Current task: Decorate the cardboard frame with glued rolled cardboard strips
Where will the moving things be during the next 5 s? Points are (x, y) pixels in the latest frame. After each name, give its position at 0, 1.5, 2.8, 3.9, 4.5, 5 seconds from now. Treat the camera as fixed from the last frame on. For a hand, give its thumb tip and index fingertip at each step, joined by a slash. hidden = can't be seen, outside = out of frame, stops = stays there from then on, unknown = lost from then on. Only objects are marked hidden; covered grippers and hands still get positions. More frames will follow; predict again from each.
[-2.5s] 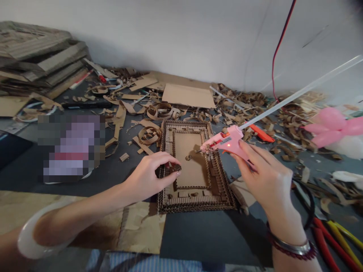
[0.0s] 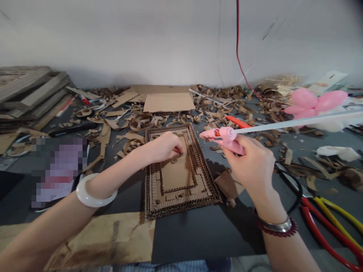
pink hot glue gun: (225, 137) (228, 135) (234, 140) stops
corrugated cardboard strip: (127, 160) (127, 160) (127, 160) (127, 160) (135, 162) (134, 151)
loosely curled cardboard strip: (132, 145) (132, 145) (133, 146) (130, 142) (114, 131) (114, 131)
left hand: (179, 153)/(183, 159) (168, 158)/(179, 152) (124, 148)/(134, 137) (123, 150)/(134, 141) (134, 165)/(143, 157) (133, 154)/(139, 148)
right hand: (225, 143)/(227, 138) (227, 143)/(231, 136) (226, 148)/(235, 154) (227, 149)/(236, 149) stops

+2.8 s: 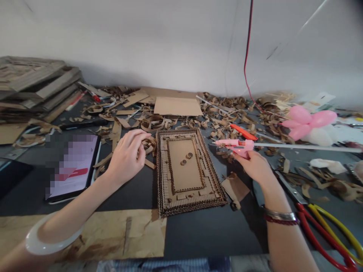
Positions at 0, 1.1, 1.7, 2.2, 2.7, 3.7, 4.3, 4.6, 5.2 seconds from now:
corrugated cardboard strip: (149, 163) (149, 163) (148, 160) (149, 150) (151, 163) (166, 162) (168, 162) (161, 167) (161, 168)
loosely curled cardboard strip: (148, 144) (145, 140) (133, 128) stops
left hand: (141, 145)/(152, 136) (139, 147)/(149, 139) (147, 163)/(155, 156) (147, 152)/(152, 147) (156, 150)/(163, 152) (177, 177)/(177, 175) (178, 178)/(176, 175) (179, 180)/(177, 180) (180, 182)/(175, 185)
right hand: (232, 154)/(240, 160) (234, 154)/(241, 155) (234, 154)/(241, 155) (233, 154)/(241, 153) (233, 179)/(232, 173) (180, 184)/(181, 191) (180, 186)/(177, 189) (184, 182)/(179, 186) (181, 189)/(178, 192)

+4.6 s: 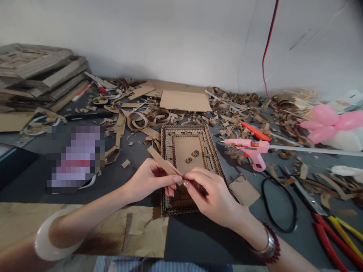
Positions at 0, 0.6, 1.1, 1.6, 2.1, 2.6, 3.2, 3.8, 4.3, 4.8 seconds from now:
corrugated cardboard strip: (164, 164) (164, 164) (166, 163) (167, 163) (166, 165) (170, 161) (172, 165) stops
right hand: (188, 182)/(183, 185) (186, 189)/(182, 192) (185, 188)/(181, 194) (185, 187)/(178, 195) (181, 193)/(179, 195) (182, 183)/(180, 194) (184, 186)/(178, 193) (185, 189)/(181, 196) stops

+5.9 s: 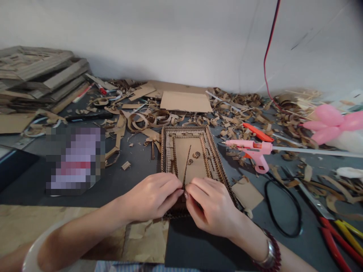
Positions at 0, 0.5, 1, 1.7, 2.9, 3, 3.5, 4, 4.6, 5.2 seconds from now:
corrugated cardboard strip: (187, 167) (188, 167) (187, 168) (182, 169) (185, 172) (185, 172) (182, 185) (185, 192) (188, 198) (191, 192)
thin brown paper liner strip: hidden hidden hidden hidden hidden hidden (192, 183) (198, 178) (208, 169) (266, 149)
left hand: (179, 189)/(179, 194) (180, 188)/(176, 195) (178, 188)/(176, 196) (177, 187)/(178, 197) (182, 189)/(183, 203) (182, 190)/(185, 203) (183, 191)/(179, 208) (188, 201)/(181, 218) (181, 214)/(178, 228) (176, 211)/(164, 221)
right hand: (189, 192)/(190, 204) (188, 191)/(191, 204) (187, 193)/(190, 205) (192, 188)/(184, 189) (191, 190)/(185, 195) (192, 188)/(185, 193) (194, 185)/(190, 186) (203, 176)/(201, 178) (220, 157)/(218, 161) (284, 140)/(287, 144)

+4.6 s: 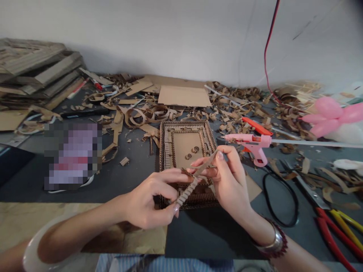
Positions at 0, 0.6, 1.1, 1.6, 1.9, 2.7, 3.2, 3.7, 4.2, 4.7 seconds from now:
corrugated cardboard strip: (187, 192) (189, 186) (187, 178) (193, 173) (182, 174) (175, 159) (178, 163) (174, 158) stops
thin brown paper liner strip: (206, 163) (264, 142) hidden hidden hidden hidden hidden hidden hidden hidden
left hand: (180, 208)/(177, 221) (174, 204)/(162, 215) (178, 197)/(170, 213) (182, 191)/(174, 200) (180, 178)/(178, 181) (181, 177)/(181, 183) (182, 174)/(175, 162) (184, 176)/(180, 176) stops
right hand: (218, 151)/(217, 155) (283, 132)/(286, 136) (222, 151)/(210, 140) (196, 179)/(186, 178) (191, 179)/(181, 170) (188, 183)/(178, 175) (188, 179)/(181, 176) (190, 182)/(182, 182) (191, 183)/(182, 183) (187, 183)/(181, 184)

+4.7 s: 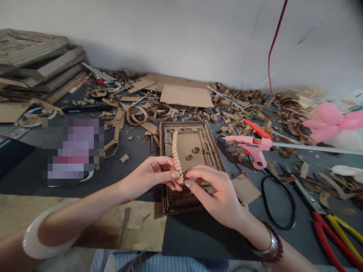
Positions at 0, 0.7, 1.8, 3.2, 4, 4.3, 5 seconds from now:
corrugated cardboard strip: (176, 157) (177, 159) (177, 159) (175, 156) (176, 155) (188, 157) (189, 155)
left hand: (185, 176)/(181, 177) (184, 179)/(180, 180) (184, 179)/(180, 181) (184, 177)/(182, 177) (183, 177)/(184, 179) (184, 178)/(182, 175) (180, 182)/(178, 192)
right hand: (187, 182)/(181, 183) (185, 184)/(182, 183) (186, 187)/(182, 186) (186, 182)/(183, 184) (187, 183)/(181, 185) (186, 185)/(182, 193) (190, 185)/(182, 189)

